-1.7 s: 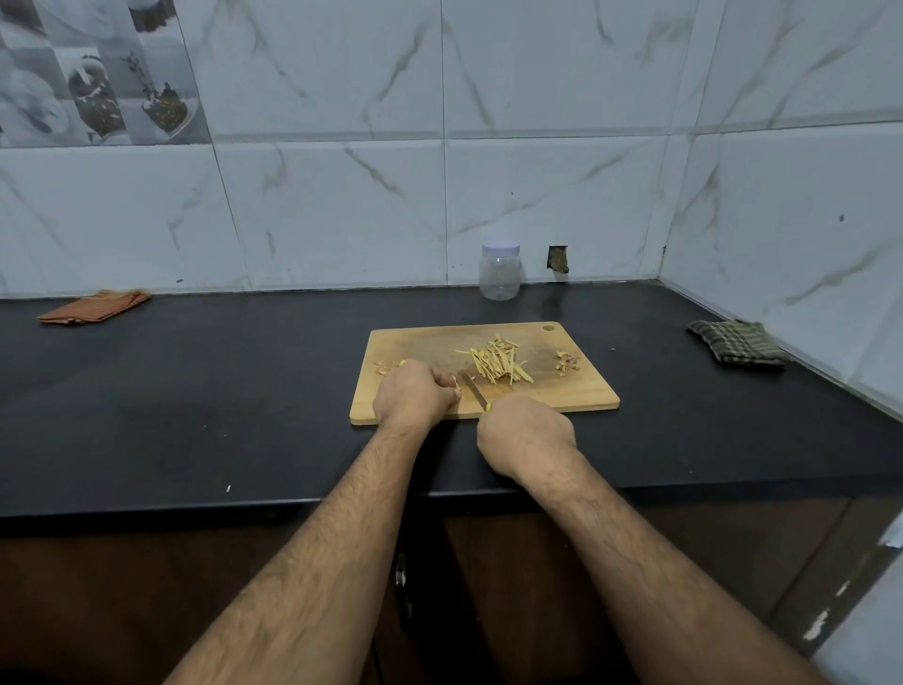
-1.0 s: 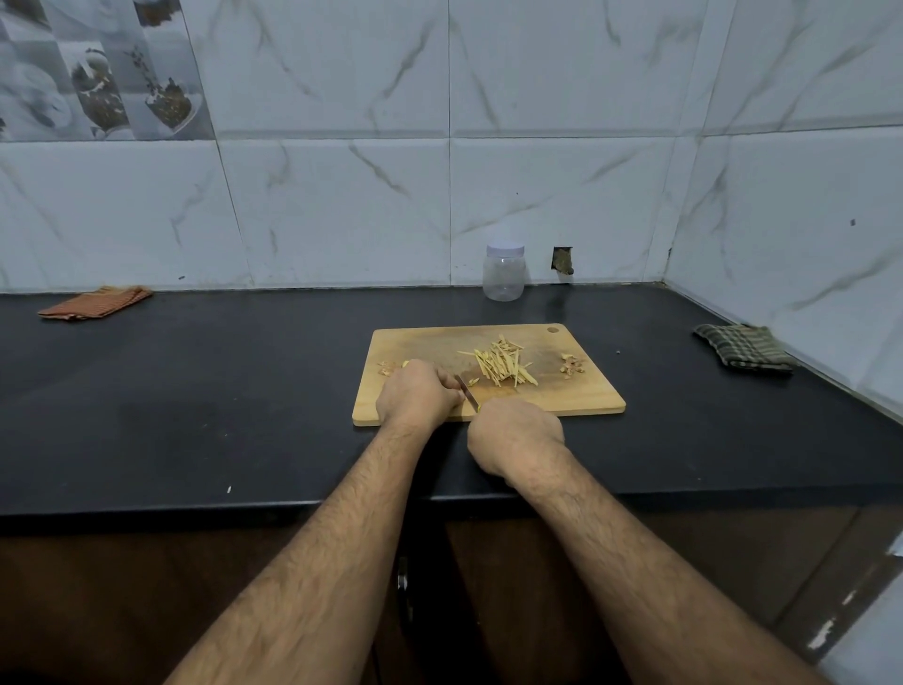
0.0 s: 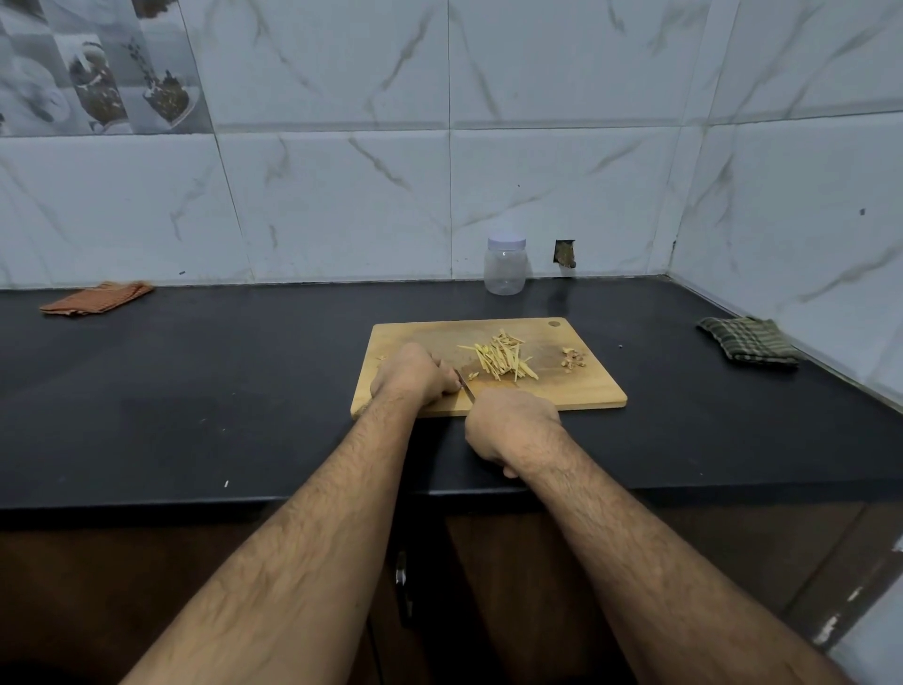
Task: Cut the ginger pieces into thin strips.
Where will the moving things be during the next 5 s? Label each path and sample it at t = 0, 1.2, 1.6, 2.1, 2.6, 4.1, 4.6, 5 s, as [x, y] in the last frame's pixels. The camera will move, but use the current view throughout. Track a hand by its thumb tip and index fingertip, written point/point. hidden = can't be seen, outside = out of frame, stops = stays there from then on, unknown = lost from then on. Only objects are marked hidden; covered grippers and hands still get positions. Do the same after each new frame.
yellow-handled knife: [467, 390] [475, 396] [495, 383] [495, 390] [472, 361] [481, 389] [464, 386] [459, 384]
small ginger slice: hidden hidden hidden hidden [412, 361] [461, 381] [456, 384] [454, 385]
left hand: [456, 384]/[452, 388] [442, 374]/[437, 392] [424, 364]/[429, 376] [417, 362]/[421, 360] [414, 365]/[412, 348] [449, 388]/[457, 390] [451, 388]/[450, 394] [449, 386]/[447, 395]
right hand: [486, 425]/[492, 428] [492, 418]/[496, 437] [518, 403]/[517, 419] [520, 406]/[519, 423] [490, 378]/[484, 368] [502, 410]/[478, 371] [484, 412]/[463, 381] [485, 418]/[459, 386]

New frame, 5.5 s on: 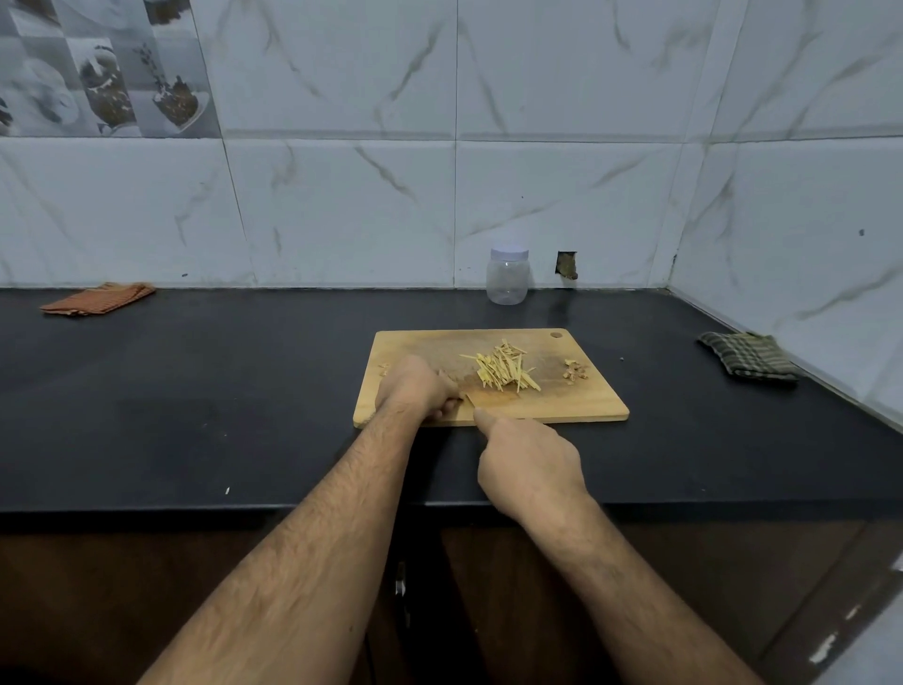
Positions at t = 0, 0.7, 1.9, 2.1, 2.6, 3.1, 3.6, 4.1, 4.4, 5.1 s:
yellow-handled knife: [470, 404] [467, 395] [478, 399] [474, 395] [488, 395] [484, 394] [490, 402] [485, 401] [482, 390] [477, 391]
small ginger slice: [459, 400] [459, 394] [464, 393] [461, 394] [447, 382] [446, 380] [470, 394] stops
left hand: [452, 392]/[451, 404] [452, 387]/[453, 403] [445, 387]/[448, 403] [442, 391]/[446, 403] [433, 382]/[437, 397] [445, 377]/[438, 371] [467, 387]/[475, 387] [465, 387]/[459, 370] [461, 390]/[463, 381] [465, 389]/[468, 386]
right hand: [505, 447]/[472, 398] [491, 425]/[470, 387] [504, 436]/[480, 400] [496, 427]/[474, 389] [512, 418]/[487, 382] [505, 412]/[482, 397] [504, 418]/[481, 393] [501, 416]/[481, 381] stops

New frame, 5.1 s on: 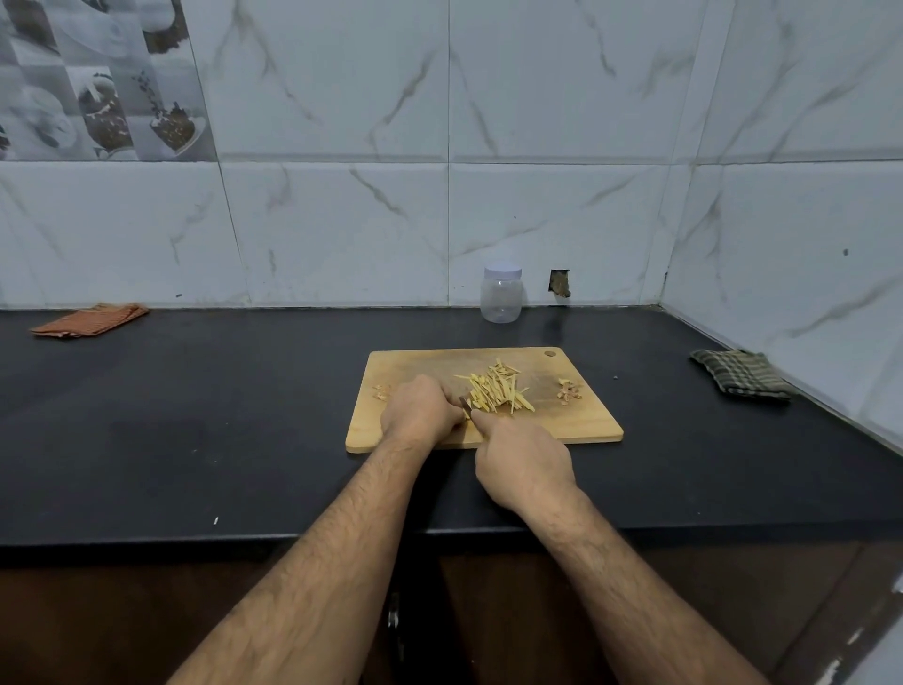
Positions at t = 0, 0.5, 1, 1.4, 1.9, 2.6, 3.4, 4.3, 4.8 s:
left hand: [458, 409]/[461, 407] [459, 410]/[463, 413] [458, 413]/[456, 419] [461, 412]/[456, 419] [459, 412]/[456, 420] [460, 411]/[452, 417] stops
right hand: [491, 438]/[468, 399] [490, 441]/[463, 403] [503, 447]/[478, 405] [494, 440]/[473, 399] [489, 444]/[465, 407] [502, 449]/[476, 405] [496, 444]/[472, 405] [496, 452]/[471, 422] [494, 452]/[466, 420]

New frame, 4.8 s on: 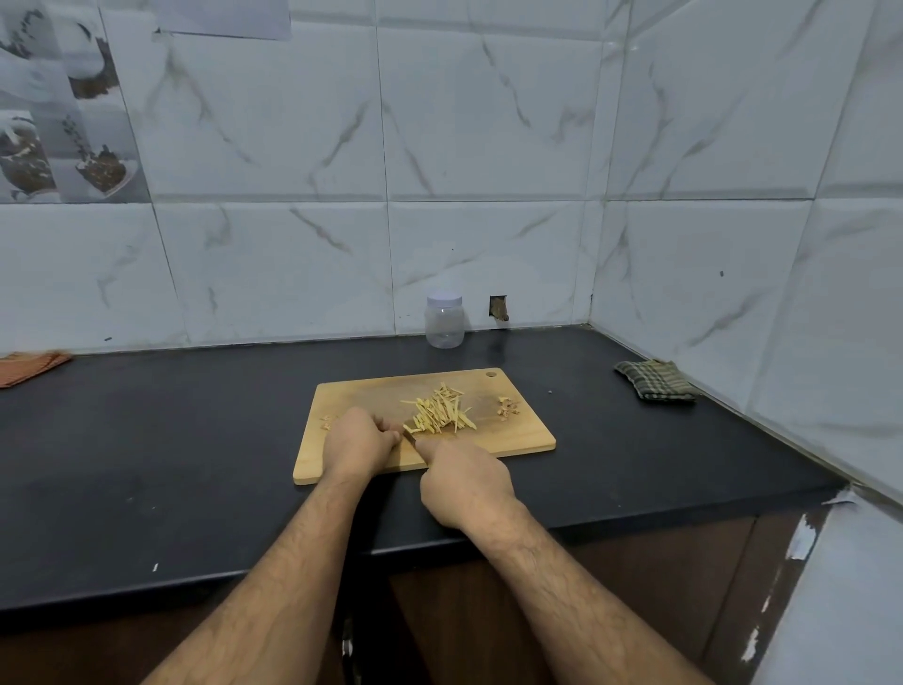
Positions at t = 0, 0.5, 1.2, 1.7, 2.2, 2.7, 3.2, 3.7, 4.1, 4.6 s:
stack of ginger slices: hidden hidden [362, 423] [361, 419] [394, 434] [398, 439] stops
left hand: [395, 432]/[393, 442] [367, 419]/[373, 420] [344, 418]/[345, 404] [356, 419]/[351, 402] [387, 425]/[387, 424] [390, 430]/[391, 431] [398, 439]/[399, 431] [395, 441]/[402, 435] [396, 437]/[396, 438] [397, 439]/[397, 446]
right hand: [436, 469]/[410, 442] [447, 467]/[430, 458] [432, 452]/[411, 417] [430, 449]/[413, 412] [436, 452]/[418, 418] [447, 460]/[421, 427] [437, 462]/[411, 425] [434, 466]/[404, 434] [447, 479]/[414, 438] [437, 467]/[411, 429]

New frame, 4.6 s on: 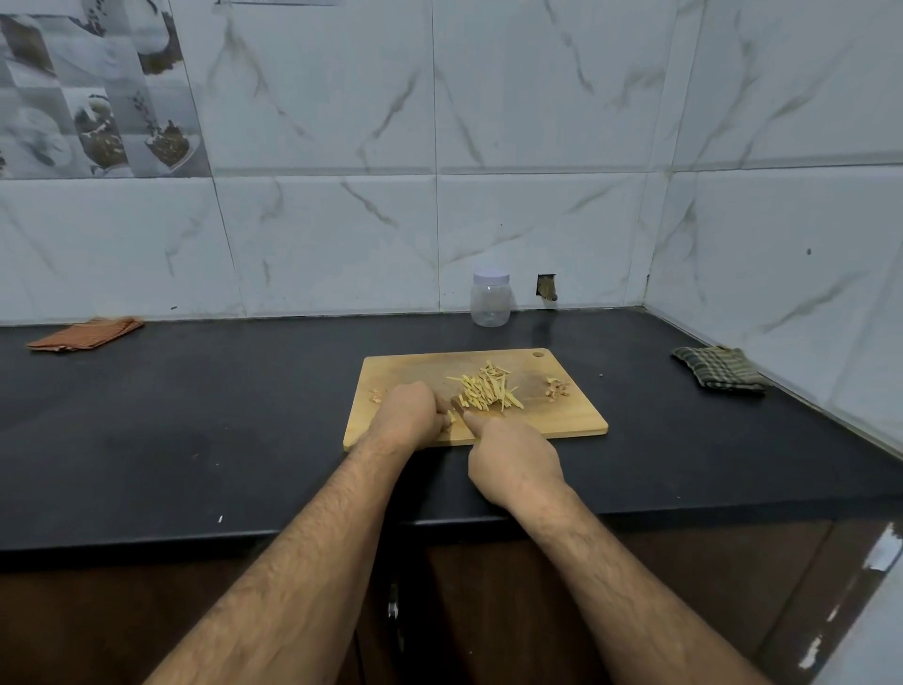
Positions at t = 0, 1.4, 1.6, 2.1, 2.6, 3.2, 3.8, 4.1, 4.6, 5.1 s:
right hand: [485, 444]/[459, 405] [487, 442]/[461, 404] [479, 441]/[456, 402] [472, 444]/[449, 410] [477, 457]/[447, 414] [471, 446]/[449, 406] [472, 448]/[444, 416] [489, 461]/[460, 417] [468, 443]/[443, 404] [472, 456]/[443, 417]

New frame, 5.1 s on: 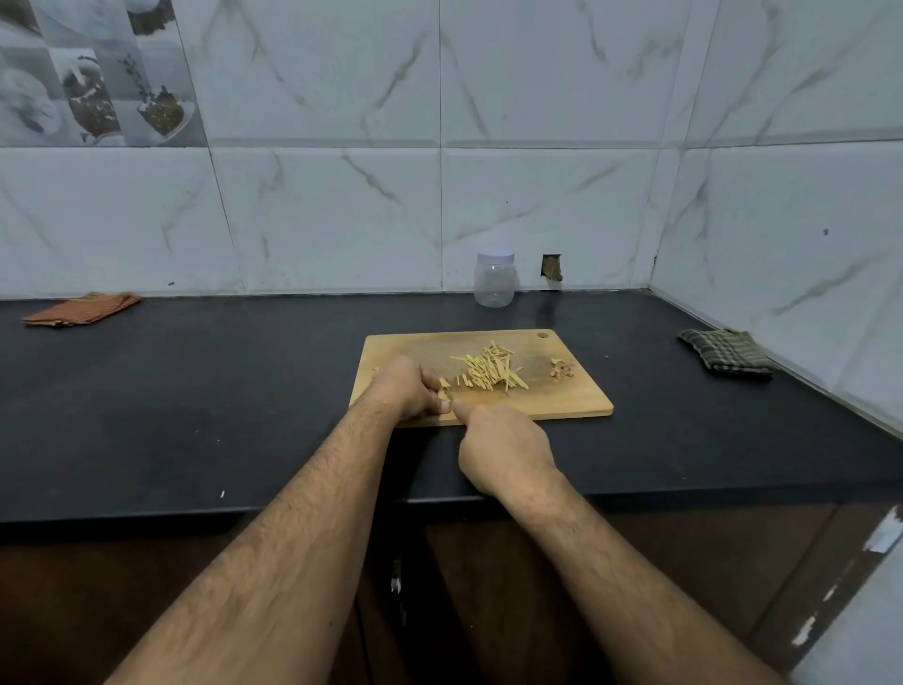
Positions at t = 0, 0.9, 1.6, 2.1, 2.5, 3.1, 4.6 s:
right hand: [477, 435]/[447, 396] [468, 423]/[445, 382] [490, 453]/[460, 406] [480, 428]/[457, 388] [465, 425]/[443, 387] [492, 459]/[460, 404] [464, 426]/[442, 388]

